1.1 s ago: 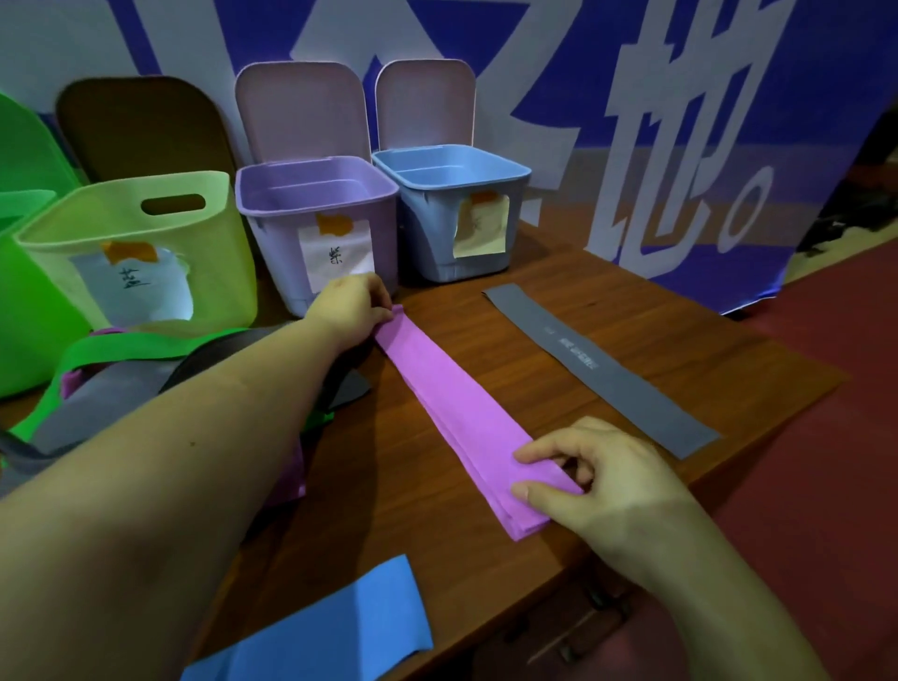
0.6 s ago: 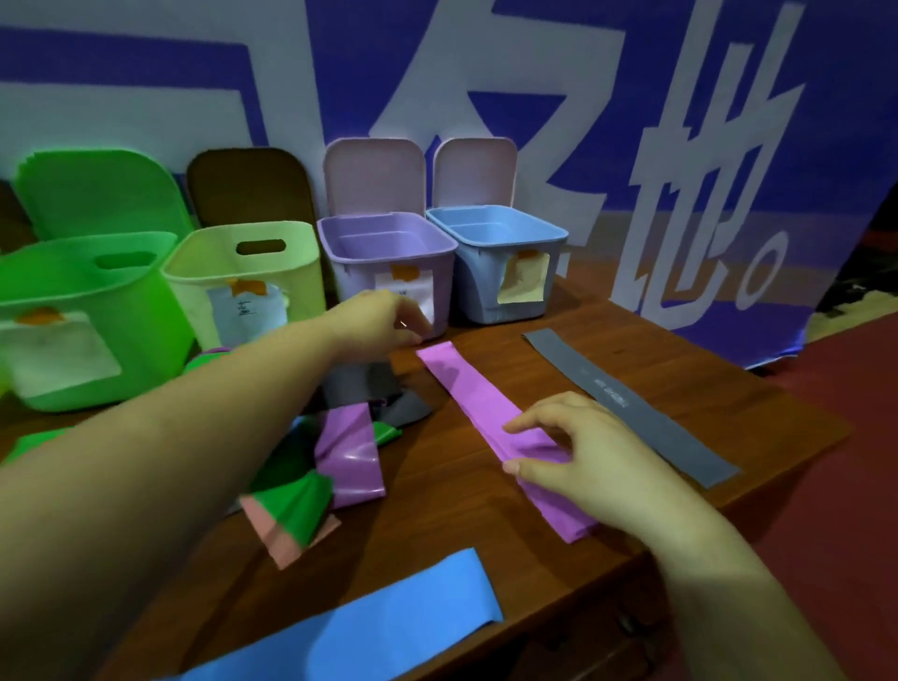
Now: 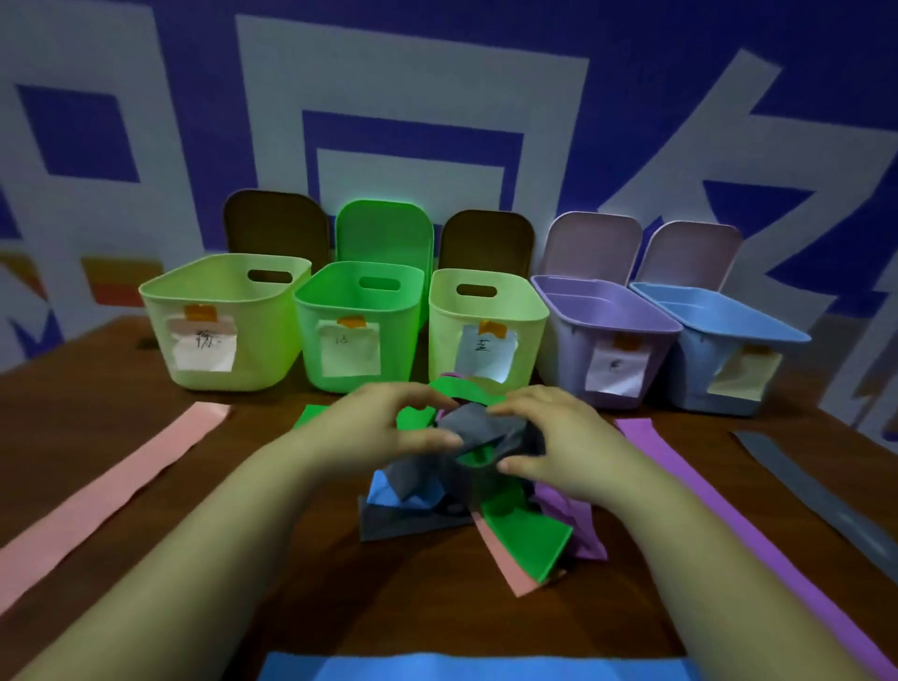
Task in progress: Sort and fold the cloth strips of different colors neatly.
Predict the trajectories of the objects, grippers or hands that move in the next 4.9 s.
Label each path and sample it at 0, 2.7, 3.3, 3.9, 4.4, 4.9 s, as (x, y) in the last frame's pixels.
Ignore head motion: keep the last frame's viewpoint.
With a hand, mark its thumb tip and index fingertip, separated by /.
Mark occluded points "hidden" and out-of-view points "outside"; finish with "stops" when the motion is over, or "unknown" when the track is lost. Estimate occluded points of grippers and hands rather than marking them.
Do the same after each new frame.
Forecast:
gray cloth strip: (474, 425) (526, 382) (880, 499) outside outside (717, 442)
left hand: (465, 442)/(464, 403) (377, 356)/(379, 339) (632, 384)/(649, 373) (728, 394)/(751, 391) (736, 422)/(751, 427) (736, 441)/(749, 431)
right hand: (492, 458)/(483, 401) (676, 388)/(665, 368) outside outside outside outside

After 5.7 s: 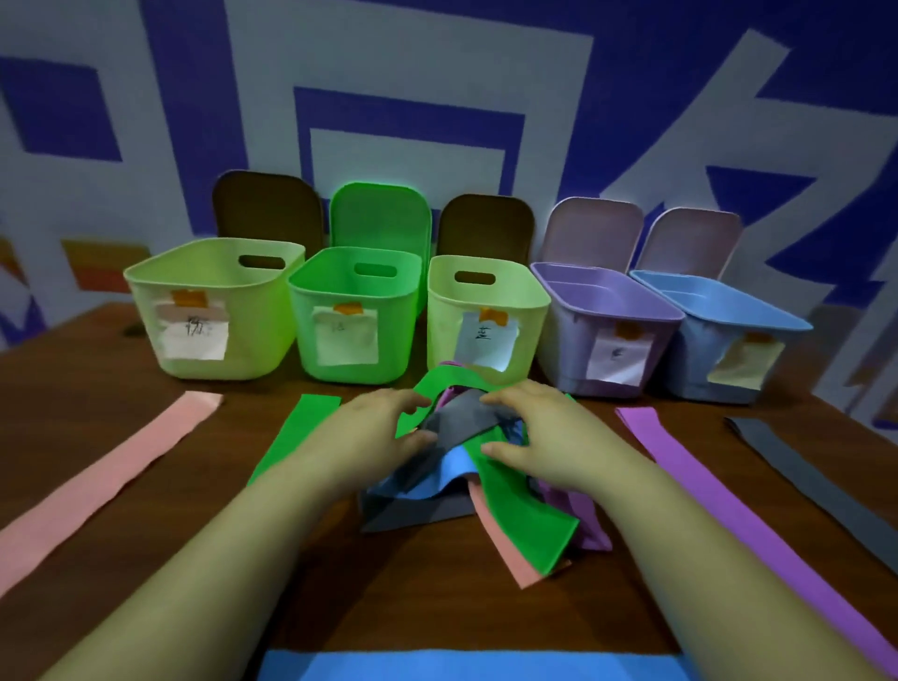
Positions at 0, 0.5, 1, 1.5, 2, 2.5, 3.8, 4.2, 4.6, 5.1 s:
green cloth strip: (446, 379) (446, 379) (432, 397) (447, 378) (498, 450) (498, 458) (463, 388) (455, 341) (349, 420) (243, 502)
left hand: (438, 431)/(432, 393) (431, 430)/(422, 409) (395, 417)/(385, 386) (395, 369)/(396, 373) (430, 404)/(429, 416) (477, 419)/(491, 434) (315, 345)/(323, 344) (293, 318)/(298, 318) unknown
right hand: (476, 444)/(476, 389) (471, 394)/(462, 387) (441, 377)/(436, 353) (461, 380)/(472, 373) (512, 448)/(527, 449) (478, 456)/(493, 460) (581, 426)/(573, 416) (595, 368)/(590, 350) (484, 350)/(492, 329) (359, 361)/(344, 356)

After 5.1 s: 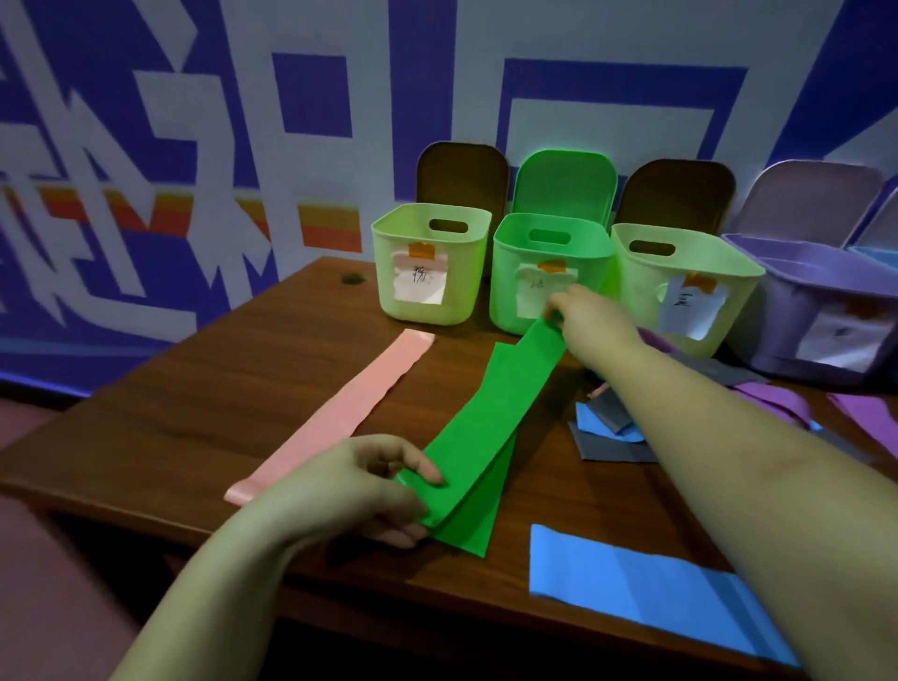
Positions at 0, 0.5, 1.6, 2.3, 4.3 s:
green cloth strip: (491, 414) (481, 434) (537, 362) stops
gray cloth strip with printed text: (709, 371) (709, 371) (682, 377) (704, 375) (795, 345)
left hand: (417, 522)/(438, 495) (455, 517)/(462, 478) (637, 398)/(615, 374) (647, 386)/(685, 358) (563, 321)/(566, 321)
right hand: (564, 315)/(547, 310) (527, 331)/(508, 331) (711, 374)/(696, 353) (701, 389)/(687, 359) outside

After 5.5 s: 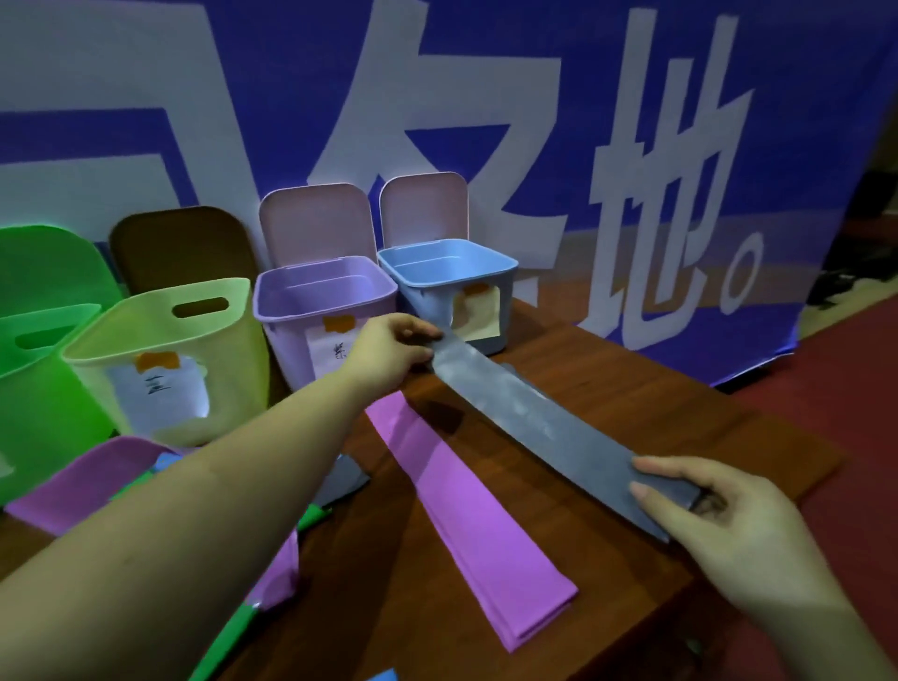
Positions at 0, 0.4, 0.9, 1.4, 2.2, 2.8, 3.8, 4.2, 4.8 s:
gray cloth strip with printed text: (554, 433) (592, 423) (589, 432) (147, 581) stops
green cloth strip with printed logo: (218, 585) (218, 585) (218, 585) (218, 585) (215, 560) (171, 549) (133, 538) (40, 579) outside
left hand: (422, 358)/(434, 339) (468, 350)/(485, 332) (481, 372)/(493, 365) (372, 401)/(384, 393) (84, 504)/(113, 461) (44, 489)/(38, 479) outside outside outside
right hand: (631, 489)/(631, 468) (634, 491)/(630, 466) (639, 492)/(638, 474) (408, 463)/(412, 420) (95, 537)/(135, 470) (68, 487)/(82, 500) (212, 528)/(225, 518) (264, 504)/(265, 495) (220, 508)/(216, 493)

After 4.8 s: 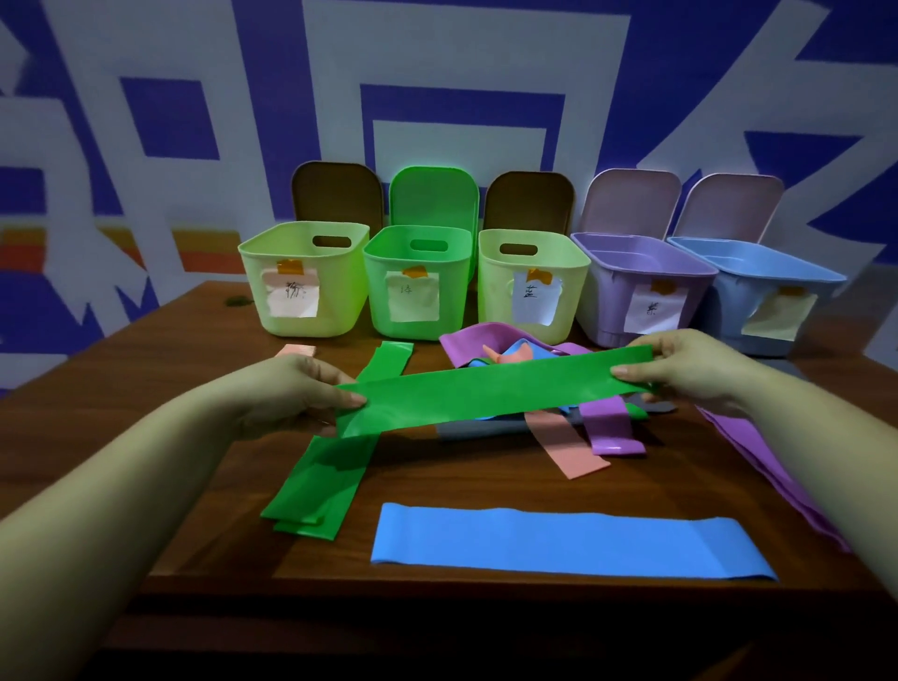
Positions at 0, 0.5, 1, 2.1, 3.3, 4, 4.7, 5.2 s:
green cloth strip with printed logo: (494, 389) (384, 405) (340, 424) (361, 417) stops
blue cloth strip: (522, 351) (522, 351) (522, 351) (522, 351) (530, 353) (510, 316) (482, 314) (506, 338)
left hand: (363, 404)/(367, 404) (284, 487)/(298, 447) (304, 495)/(313, 456) (426, 394)/(425, 371) (499, 356)/(476, 353) (447, 304)/(455, 302) (401, 281)/(402, 278) (402, 289)/(394, 290)
right hand: (613, 378)/(611, 369) (472, 336)/(477, 309) (407, 331)/(399, 327) (500, 348)/(494, 343) (554, 362)/(566, 358) (529, 323)/(534, 320) (508, 333)/(504, 347) (589, 380)/(595, 384)

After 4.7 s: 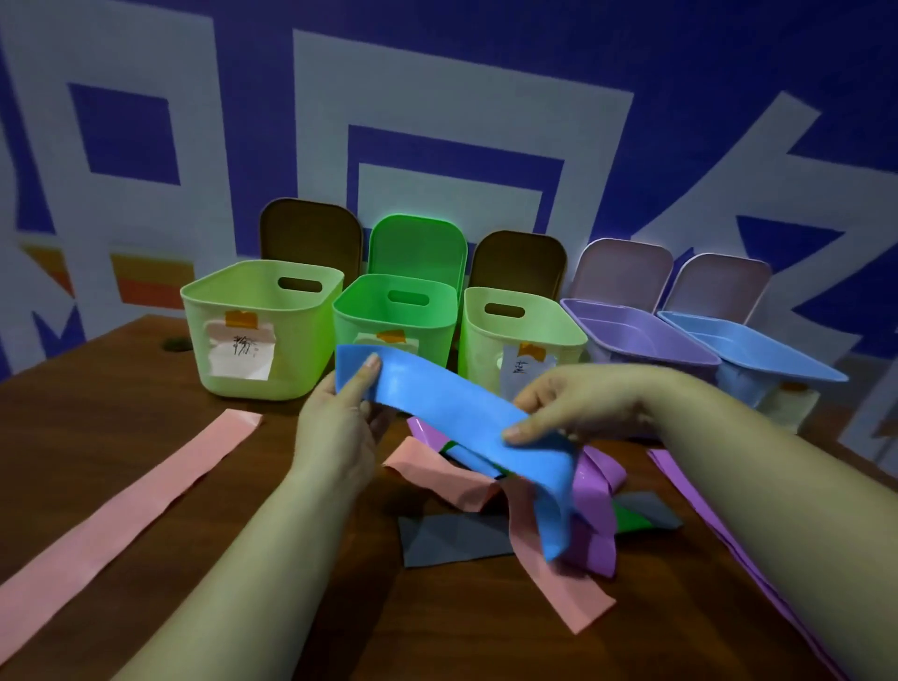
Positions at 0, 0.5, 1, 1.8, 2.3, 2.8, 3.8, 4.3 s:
blue cloth strip: (477, 418) (494, 440) (530, 410) outside outside outside outside outside
pink cloth strip: (516, 506) (516, 506) (516, 506) (516, 506) (516, 506) (516, 506) (524, 513) (513, 430)
left hand: (377, 357)/(378, 355) (377, 365)/(367, 365) (415, 358)/(415, 354) outside outside outside (512, 471)/(506, 483) (496, 418)/(492, 417)
right hand: (506, 441)/(498, 453) (599, 500)/(604, 504) (678, 461)/(683, 440) outside outside outside (514, 480)/(514, 472) (542, 449)/(545, 457)

